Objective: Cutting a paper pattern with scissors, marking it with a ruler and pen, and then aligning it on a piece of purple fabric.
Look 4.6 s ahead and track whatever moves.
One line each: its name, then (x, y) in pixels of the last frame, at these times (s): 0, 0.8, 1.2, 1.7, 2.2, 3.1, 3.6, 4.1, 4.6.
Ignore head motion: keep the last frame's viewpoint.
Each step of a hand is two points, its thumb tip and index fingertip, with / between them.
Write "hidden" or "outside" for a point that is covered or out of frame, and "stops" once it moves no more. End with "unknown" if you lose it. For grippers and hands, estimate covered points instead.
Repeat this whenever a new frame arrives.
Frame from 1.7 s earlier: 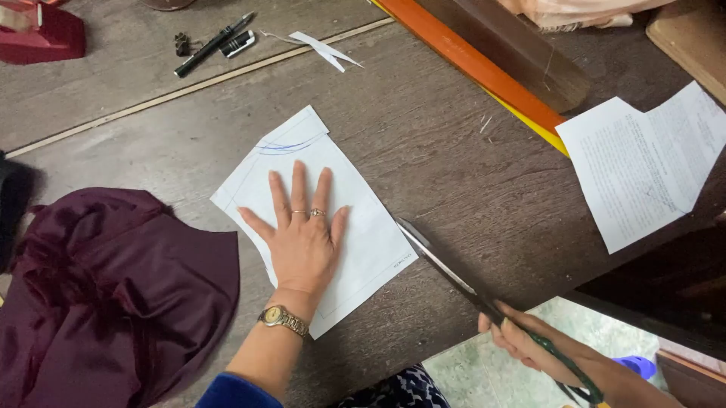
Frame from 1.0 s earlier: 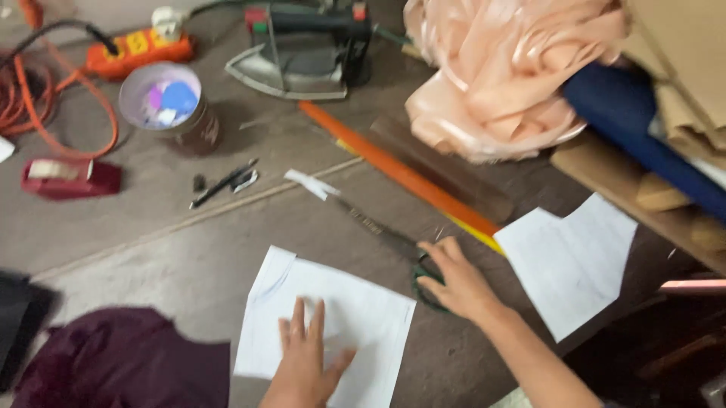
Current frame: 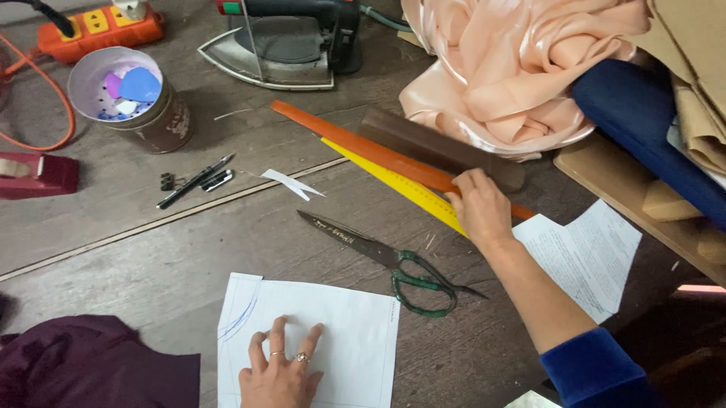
green-handled scissors: (389, 258) (389, 258) (389, 258) (395, 238) (418, 226) stops
yellow straight ruler: (425, 199) (411, 203) (323, 334) (309, 320) (309, 316) (236, 358) (242, 346) (250, 334) (256, 331)
black pen: (195, 181) (195, 181) (197, 186) (265, 303) (381, 298) (376, 291) (380, 286) (373, 295) (378, 293)
left hand: (320, 378)/(317, 326) (181, 221)/(161, 206) (181, 220)/(161, 215) (248, 341)/(239, 330) (274, 322)/(268, 304) (210, 403)/(185, 362) (217, 376)/(199, 346) (233, 361)/(227, 340) (263, 368)/(257, 341)
right hand: (450, 194)/(456, 185) (422, 215)/(431, 214) (299, 343)/(278, 323) (401, 252)/(402, 231) (359, 285)/(350, 277) (355, 303)/(347, 288) (348, 306)/(353, 278) (345, 300)/(347, 285) (352, 299)/(352, 285)

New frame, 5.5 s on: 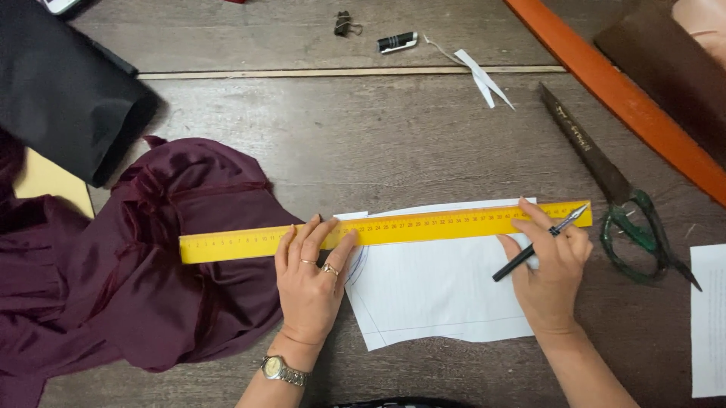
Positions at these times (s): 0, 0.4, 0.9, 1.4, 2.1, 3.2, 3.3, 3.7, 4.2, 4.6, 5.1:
yellow straight ruler: (388, 230) (389, 230) (387, 230) (384, 230) (374, 232) (383, 231) (383, 231) (380, 231) stops
black pen: (539, 244) (541, 243) (542, 242) (542, 243) (544, 240) (545, 241) (545, 241) (546, 241) (543, 242) (564, 245) (411, 202)
left hand: (351, 244)/(354, 233) (349, 244)/(353, 233) (345, 244)/(353, 233) (348, 243)/(354, 234) (351, 242)/(356, 232) (350, 243)/(354, 232) (350, 243)/(354, 233) (345, 245)/(355, 232) (424, 286)/(399, 230) (447, 303)/(453, 218) (443, 299)/(386, 225)
right hand: (502, 237)/(514, 224) (504, 236)/(516, 225) (504, 236)/(518, 225) (504, 236)/(518, 225) (506, 236)/(522, 222) (506, 235)/(520, 222) (507, 235)/(522, 223) (508, 234)/(521, 223) (505, 235)/(520, 224) (544, 231)/(546, 199) (384, 210)/(383, 213)

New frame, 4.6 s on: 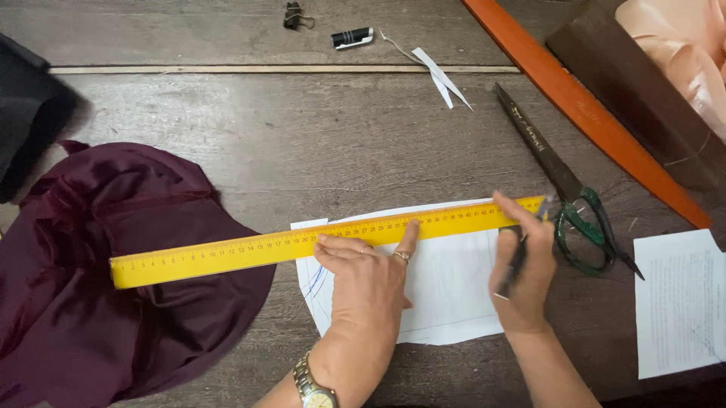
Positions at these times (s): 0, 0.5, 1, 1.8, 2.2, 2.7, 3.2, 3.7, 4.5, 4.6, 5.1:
green-handled scissors: (568, 187) (568, 187) (568, 187) (568, 187) (568, 187) (568, 187) (568, 187) (583, 187) (573, 184) stops
yellow straight ruler: (335, 239) (336, 238) (338, 237) (328, 240) (326, 240) (328, 236) (337, 237) (224, 109) (233, 85) stops
black pen: (523, 249) (371, 210) (350, 213) (551, 183) (555, 183) (582, 131) (554, 128) (561, 136) stops
left hand: (413, 308)/(416, 222) (409, 304)/(349, 232) (412, 306)/(352, 229) (418, 307)/(418, 222) (416, 306)/(418, 224) (317, 255)/(306, 214) (304, 245)/(299, 233) (202, 116)/(193, 123) (343, 259)/(340, 207) (342, 260)/(338, 207) (320, 237)/(330, 239)
right hand: (504, 236)/(505, 203) (344, 221)/(343, 223) (324, 225)/(321, 223) (517, 192)/(512, 199) (522, 191)/(518, 199) (565, 149)/(599, 160) (564, 150)/(584, 154) (577, 201)/(581, 189) (574, 228)/(583, 176) stops

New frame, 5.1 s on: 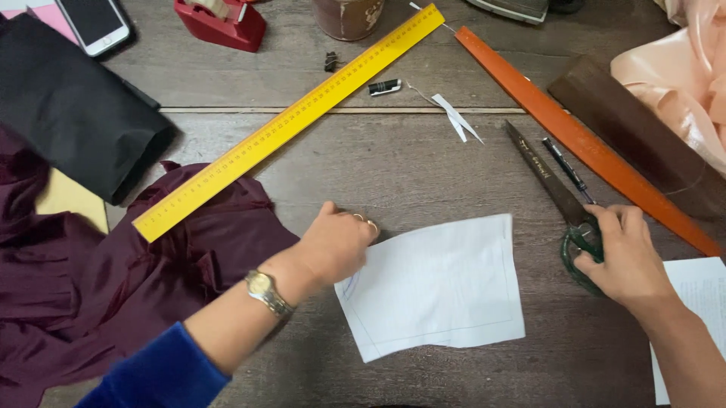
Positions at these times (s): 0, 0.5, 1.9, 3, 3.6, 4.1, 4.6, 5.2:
green-handled scissors: (573, 212) (561, 219) (611, 343) (566, 302) (577, 297) stops
white paper pattern with blue curves: (429, 286) (405, 232) (393, 241) stops
left hand: (350, 250)/(358, 253) (369, 164)/(369, 164) (410, 235)/(446, 212) (438, 249)/(432, 205) stops
right hand: (582, 258)/(589, 207) (567, 268)/(575, 217) (621, 344)/(591, 384) (569, 325)/(550, 336) (581, 322)/(561, 331) (576, 318)/(558, 329) (568, 320)/(560, 328) (565, 319)/(563, 332)

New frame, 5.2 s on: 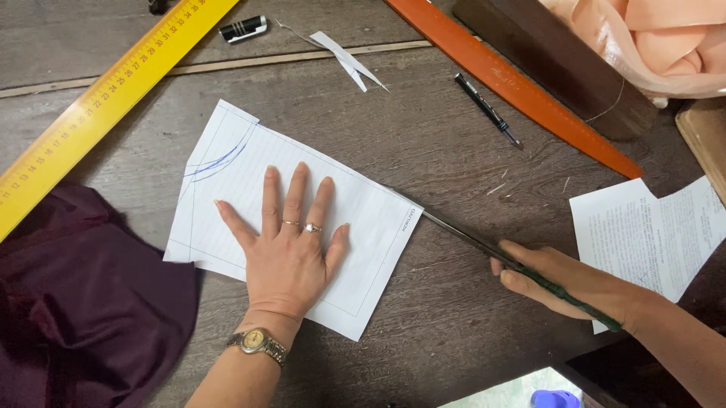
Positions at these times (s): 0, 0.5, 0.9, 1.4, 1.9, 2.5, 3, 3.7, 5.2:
right hand: (496, 273)/(497, 286) (504, 275)/(491, 257) (505, 272)/(495, 248) (494, 272)/(505, 290) (501, 271)/(506, 286) (495, 270)/(510, 289) (496, 270)/(508, 289) (495, 269)/(518, 287) (498, 272)/(516, 290)

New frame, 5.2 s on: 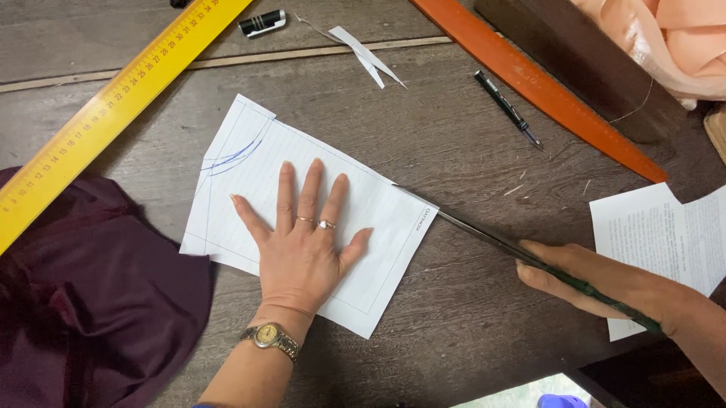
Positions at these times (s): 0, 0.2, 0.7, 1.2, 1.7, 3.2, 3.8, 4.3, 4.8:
green-handled scissors: (524, 256) (524, 256) (524, 257) (525, 256) (512, 249) (480, 236) (486, 235) (478, 232) (459, 220)
left hand: (369, 233)/(344, 176) (369, 232)/(344, 177) (369, 232)/(344, 177) (369, 233)/(344, 178) (371, 233)/(347, 175) (372, 231)/(329, 171) (371, 230)/(330, 169) (374, 229)/(324, 169) (373, 228)/(319, 168)
right hand: (514, 274)/(532, 293) (513, 272)/(540, 290) (515, 272)/(541, 292) (514, 273)/(543, 289) (503, 263)/(523, 284) (472, 252)/(483, 274) (477, 249)/(478, 256) (469, 247)/(465, 268) (446, 235)/(442, 250)

